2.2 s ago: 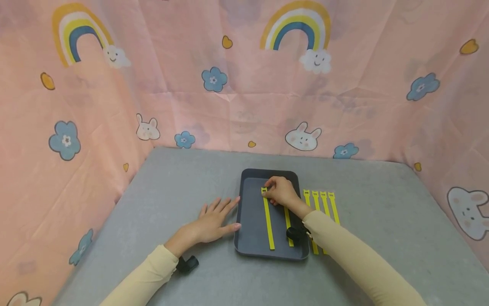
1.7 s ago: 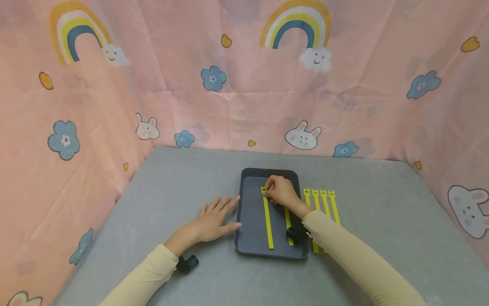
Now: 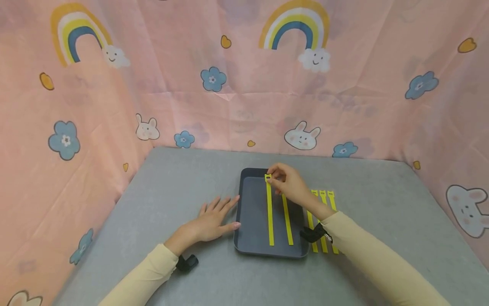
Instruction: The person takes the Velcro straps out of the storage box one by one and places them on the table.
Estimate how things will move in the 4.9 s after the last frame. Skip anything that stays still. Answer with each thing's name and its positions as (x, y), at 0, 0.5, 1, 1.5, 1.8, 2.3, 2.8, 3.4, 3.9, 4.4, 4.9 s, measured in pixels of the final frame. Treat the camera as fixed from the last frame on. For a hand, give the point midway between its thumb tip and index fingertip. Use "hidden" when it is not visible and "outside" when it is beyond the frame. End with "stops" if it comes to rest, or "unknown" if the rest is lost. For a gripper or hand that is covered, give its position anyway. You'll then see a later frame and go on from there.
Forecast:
yellow Velcro strap: (270, 210) (275, 200) (292, 190) (321, 191) (338, 199) (357, 205) (363, 209) (356, 218) (352, 219) (348, 219) (346, 220)
right hand: (273, 178) (282, 170) (306, 159) (336, 158) (351, 166) (368, 169) (372, 175) (362, 185) (354, 184) (352, 184) (348, 187)

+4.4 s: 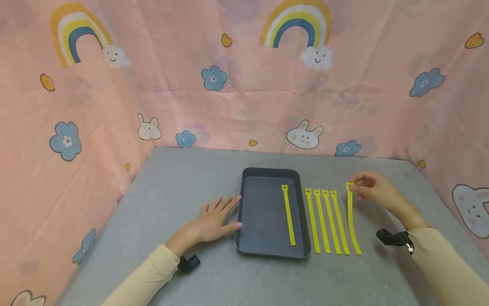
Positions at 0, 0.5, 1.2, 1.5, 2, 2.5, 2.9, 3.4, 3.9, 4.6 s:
right hand: (355, 184) (351, 187) (348, 192) (347, 192) (347, 191) (346, 191) (350, 178) (336, 170) (311, 179) (285, 187)

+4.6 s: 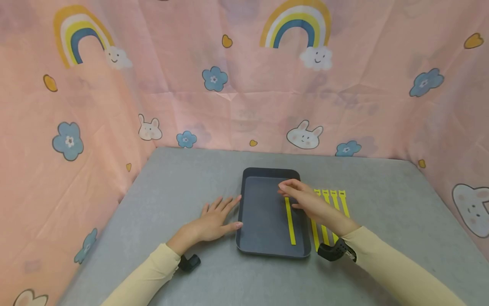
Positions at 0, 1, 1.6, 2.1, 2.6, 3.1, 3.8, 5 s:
yellow Velcro strap: (289, 214) (277, 215) (270, 214) stops
right hand: (285, 187) (274, 200) (263, 201) (262, 192) (273, 157) (270, 176) (269, 186) (268, 186)

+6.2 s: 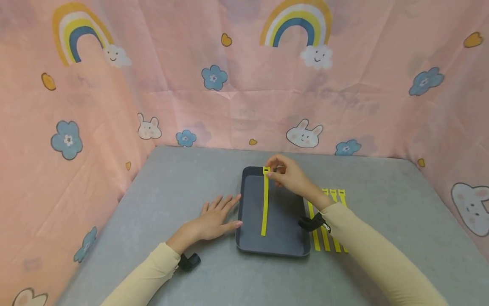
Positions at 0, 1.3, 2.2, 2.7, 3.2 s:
yellow Velcro strap: (266, 202) (327, 192) (368, 220) (361, 220) (359, 220)
right hand: (273, 171) (340, 158) (372, 187) (363, 187) (356, 189)

